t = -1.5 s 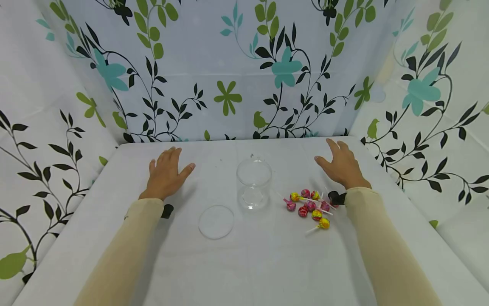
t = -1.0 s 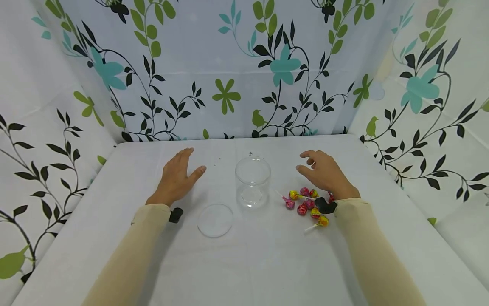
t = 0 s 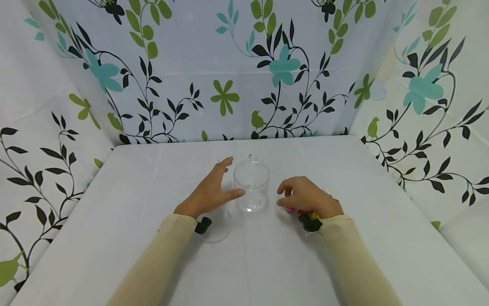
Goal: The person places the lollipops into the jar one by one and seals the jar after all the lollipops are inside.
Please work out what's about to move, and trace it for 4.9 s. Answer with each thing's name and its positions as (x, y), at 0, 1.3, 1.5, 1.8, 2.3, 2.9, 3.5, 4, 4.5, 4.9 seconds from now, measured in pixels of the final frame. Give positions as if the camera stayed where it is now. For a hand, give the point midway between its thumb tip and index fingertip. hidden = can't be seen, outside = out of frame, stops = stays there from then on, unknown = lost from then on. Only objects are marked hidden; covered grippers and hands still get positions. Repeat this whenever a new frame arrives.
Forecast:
clear plastic jar: (251, 184) (252, 188) (252, 187) (253, 188) (254, 188) (256, 192) (258, 196) stops
pink lollipop: (290, 209) (279, 201) (279, 200) (279, 201) (282, 184) (279, 169) (268, 180) (264, 183) (262, 187) (262, 188)
left hand: (235, 174) (246, 177) (247, 176) (249, 177) (249, 178) (252, 181) (254, 185) stops
right hand: (275, 199) (282, 193) (282, 194) (280, 196) (284, 180) (284, 167) (272, 176) (266, 178) (264, 182) (264, 184)

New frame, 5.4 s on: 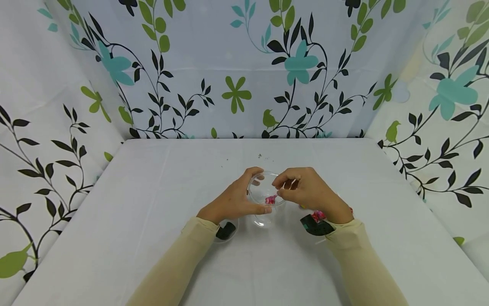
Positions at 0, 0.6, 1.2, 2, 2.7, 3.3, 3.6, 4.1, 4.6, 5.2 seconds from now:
yellow lollipop: (304, 204) (304, 204) (304, 204) (303, 203) (298, 199) (295, 188) (294, 180) (292, 171) (289, 168) (282, 176)
right hand: (273, 189) (279, 183) (295, 195) (301, 204) (296, 199) (296, 188) (295, 179) (294, 170) (291, 168) (285, 174)

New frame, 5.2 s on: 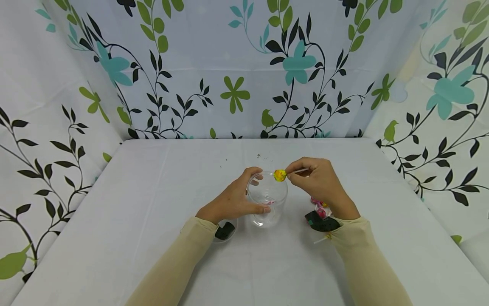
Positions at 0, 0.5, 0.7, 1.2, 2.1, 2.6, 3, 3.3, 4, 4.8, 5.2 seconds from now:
yellow lollipop: (280, 175) (275, 183) (274, 185) (273, 187) (271, 217) stops
pink lollipop: (314, 201) (314, 201) (314, 201) (314, 201) (314, 201) (314, 201) (314, 201) (314, 201) (313, 199) (307, 180) (304, 173)
right hand: (283, 173) (278, 180) (276, 182) (276, 183) (274, 182) (287, 174) (309, 176) (310, 188) (307, 199) (301, 181) (296, 174)

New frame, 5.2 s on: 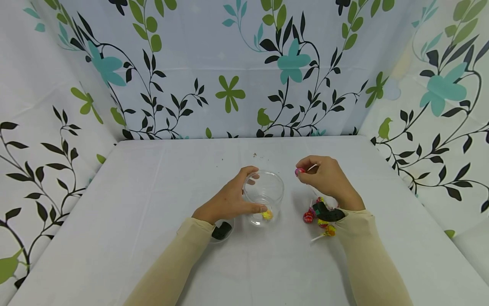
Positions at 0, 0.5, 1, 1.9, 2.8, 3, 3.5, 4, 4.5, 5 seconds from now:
pink lollipop: (300, 172) (291, 171) (282, 177) (278, 181) (262, 199) stops
right hand: (292, 172) (284, 172) (275, 177) (271, 181) (272, 179) (275, 178) (281, 176) (304, 177) (313, 189) (311, 198)

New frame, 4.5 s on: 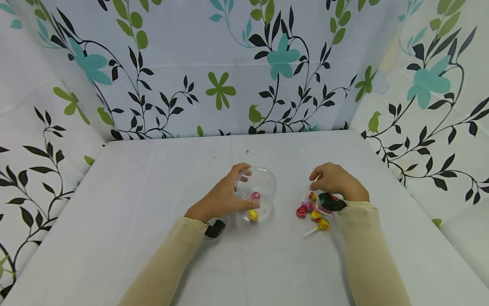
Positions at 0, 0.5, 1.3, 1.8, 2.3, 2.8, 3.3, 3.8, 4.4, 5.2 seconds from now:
yellow and red lollipop: (313, 196) (312, 195) (312, 179) (312, 169) (306, 161) (299, 159) (291, 162) (279, 168) (271, 175) (261, 204)
right hand: (305, 184) (304, 193) (309, 188) (303, 171) (299, 161) (293, 160) (284, 162) (272, 169) (264, 175) (268, 173)

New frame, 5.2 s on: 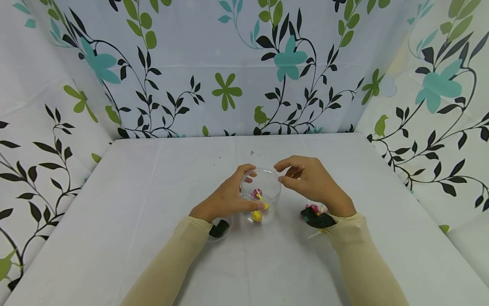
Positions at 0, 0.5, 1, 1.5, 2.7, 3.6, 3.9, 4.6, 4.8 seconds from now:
red lollipop: (337, 201) (337, 201) (337, 201) (337, 201) (336, 199) (335, 186) (330, 180) (311, 175) (306, 175)
right hand: (274, 174) (277, 173) (293, 168) (324, 177) (330, 197) (323, 176) (320, 170) (303, 166) (297, 165)

